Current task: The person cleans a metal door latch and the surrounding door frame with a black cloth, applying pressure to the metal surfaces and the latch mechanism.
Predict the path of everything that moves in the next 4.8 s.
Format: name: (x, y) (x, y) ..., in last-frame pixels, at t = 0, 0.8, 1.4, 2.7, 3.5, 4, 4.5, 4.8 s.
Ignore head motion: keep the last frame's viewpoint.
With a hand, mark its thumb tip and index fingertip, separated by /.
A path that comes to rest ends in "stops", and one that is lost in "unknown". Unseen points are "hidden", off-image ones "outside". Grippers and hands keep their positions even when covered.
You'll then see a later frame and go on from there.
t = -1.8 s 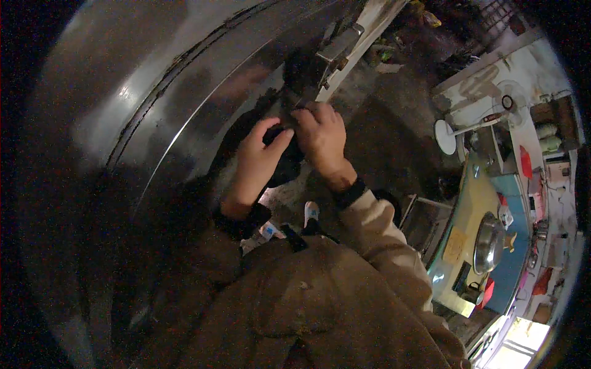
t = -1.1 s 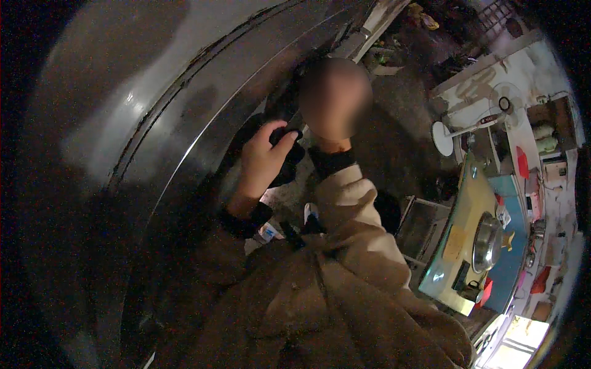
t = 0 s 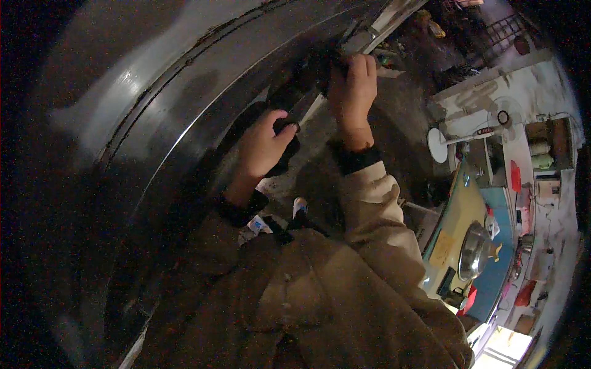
black cloth: (286, 148) (288, 140) (288, 139) (294, 132) (294, 140) (289, 158) (288, 137) (291, 141)
small dark scouring pad: (332, 74) (336, 113) (326, 104) (297, 58) (295, 57) (275, 90) (307, 43) (288, 63)
left hand: (294, 128)/(282, 116) (295, 129)/(285, 117) (294, 128)/(285, 117) (301, 119)/(288, 106) (300, 131)/(288, 119) (289, 146)/(278, 130) (291, 130)/(279, 118) (294, 130)/(281, 118)
right hand: (338, 65)/(344, 58) (343, 101)/(351, 95) (331, 102)/(336, 98) (306, 86)/(289, 77) (293, 77)/(282, 63) (279, 109)/(270, 94) (311, 60)/(299, 46) (303, 76)/(294, 63)

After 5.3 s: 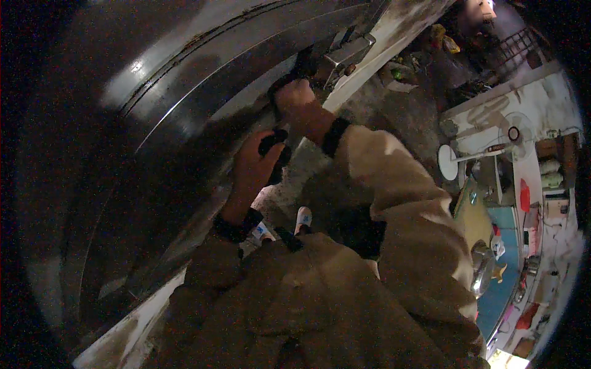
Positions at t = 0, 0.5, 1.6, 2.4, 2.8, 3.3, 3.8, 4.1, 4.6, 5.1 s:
black cloth: (279, 155) (267, 172) (260, 189) (248, 187) (259, 188) (263, 187) (263, 187) (265, 181) (263, 176) (270, 184)
small dark scouring pad: (280, 89) (299, 130) (294, 134) (279, 145) (272, 144) (291, 124) (277, 111) (288, 113) (297, 125) (293, 118)
left hand: (281, 146)/(272, 134) (265, 154)/(254, 142) (252, 169)/(244, 158) (240, 173)/(228, 163) (251, 171)/(242, 160) (253, 174)/(246, 163) (258, 175)/(250, 165) (260, 165)/(248, 154) (262, 167)/(251, 152) (269, 178)/(260, 163)
right hand: (286, 103)/(285, 96) (308, 134)/(308, 118) (299, 137)/(298, 122) (276, 146)/(282, 136) (273, 148)/(277, 140) (290, 136)/(296, 123) (277, 130)/(275, 122) (289, 132)/(286, 118) (304, 139)/(306, 123) (296, 134)/(295, 128)

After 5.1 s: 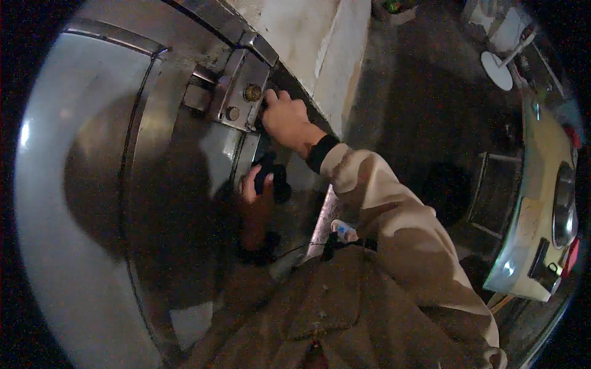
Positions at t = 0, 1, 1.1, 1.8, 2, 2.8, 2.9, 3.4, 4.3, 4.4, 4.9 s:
black cloth: (274, 181) (300, 159) (302, 161) (314, 98) (307, 105) (198, 79) (197, 80) (278, 11) outside (229, 12) (165, 35)
small dark scouring pad: (263, 111) (418, 159) (420, 160) hidden hidden hidden hidden hidden hidden hidden hidden
left hand: (269, 176)/(257, 166) (285, 164)/(278, 141) (285, 164)/(279, 141) (304, 103)/(305, 94) (268, 125)/(261, 114) (241, 128)/(238, 115) (244, 128)/(242, 115) (242, 117)/(226, 92) (242, 116)/(237, 98) stops
right hand: (275, 123)/(274, 117) (416, 163)/(419, 152) (418, 164)/(420, 153) (311, 116)/(310, 86) (299, 78)/(292, 70) (217, 112)/(207, 99) (225, 112)/(209, 101) outside outside (244, 6)/(216, 1) (179, 56)/(157, 33)

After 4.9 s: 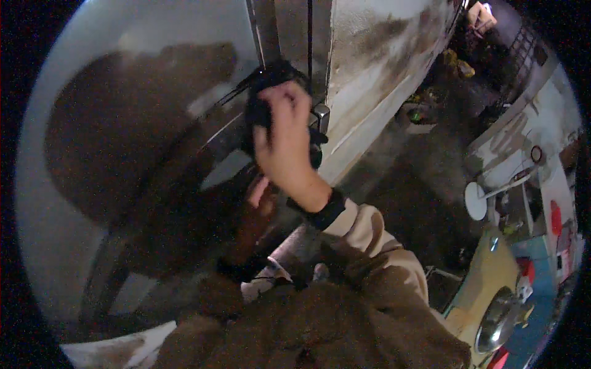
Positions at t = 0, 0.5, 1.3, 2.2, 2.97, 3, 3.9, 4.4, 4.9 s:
black cloth: (268, 97) (304, 121) (240, 139) (189, 227) (259, 186) (258, 187) (163, 259) (240, 196) (221, 224)
left hand: (272, 192)/(270, 172) (257, 192)/(248, 172) (186, 255)/(185, 242) (183, 287)/(182, 277) (196, 285)/(199, 279) (197, 285)/(201, 279) (157, 309)/(158, 302) (209, 237)/(206, 220) (217, 227)/(211, 207)
right hand: (265, 125)/(266, 93) (306, 102)/(305, 75) (239, 147)/(255, 121) (198, 208)/(171, 184) (265, 177)/(276, 168) (261, 179)/(273, 168) (152, 260)/(148, 253) (248, 170)/(271, 149) (223, 232)/(225, 214)

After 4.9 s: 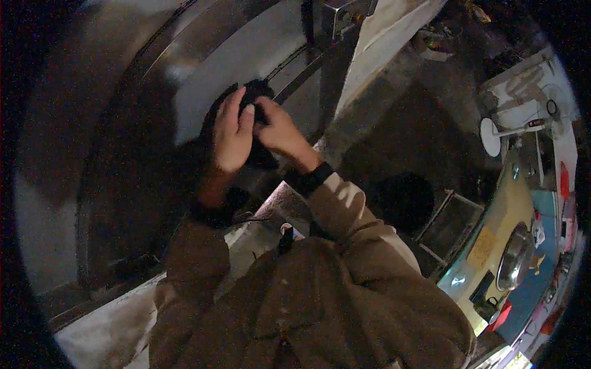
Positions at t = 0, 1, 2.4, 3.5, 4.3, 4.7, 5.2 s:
black cloth: (254, 111) (306, 87) (301, 41) (359, 44) (357, 34) (341, 73) (336, 38)
left hand: (251, 112)/(241, 91) (295, 83)/(302, 67) (295, 45)/(283, 16) (320, 18)/(316, 10) (313, 19)/(319, 8) (309, 22)/(317, 11) (314, 22)/(319, 10)
right hand: (255, 122)/(257, 101) (336, 63)/(341, 45) (339, 49)/(336, 32) (363, 0)/outside (374, 3)/outside (337, 19)/(340, 7) (347, 18)/(350, 4)

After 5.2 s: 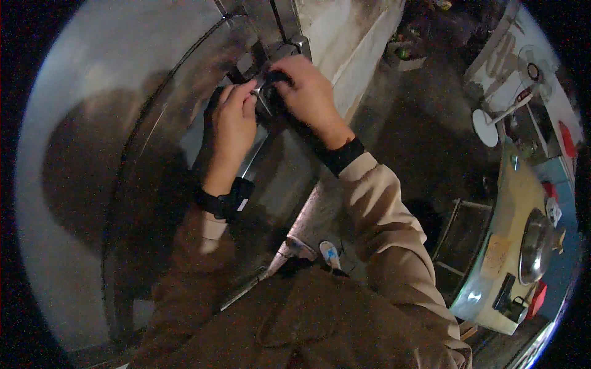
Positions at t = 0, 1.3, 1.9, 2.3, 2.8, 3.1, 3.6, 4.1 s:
black cloth: (280, 106) (280, 158) (295, 157) (293, 152) (307, 138) (307, 180) (297, 141) (300, 137)
left hand: (253, 98)/(254, 83) (249, 95)/(253, 81) (256, 98)/(258, 79) (257, 95)/(258, 77) (263, 93)/(264, 76) stops
right hand: (284, 80)/(282, 64) (285, 112)/(291, 101) (292, 110)/(294, 100) (296, 121)/(304, 109) (301, 117)/(302, 113) (309, 139)/(306, 134) (290, 102)/(290, 98) (307, 104)/(302, 104)

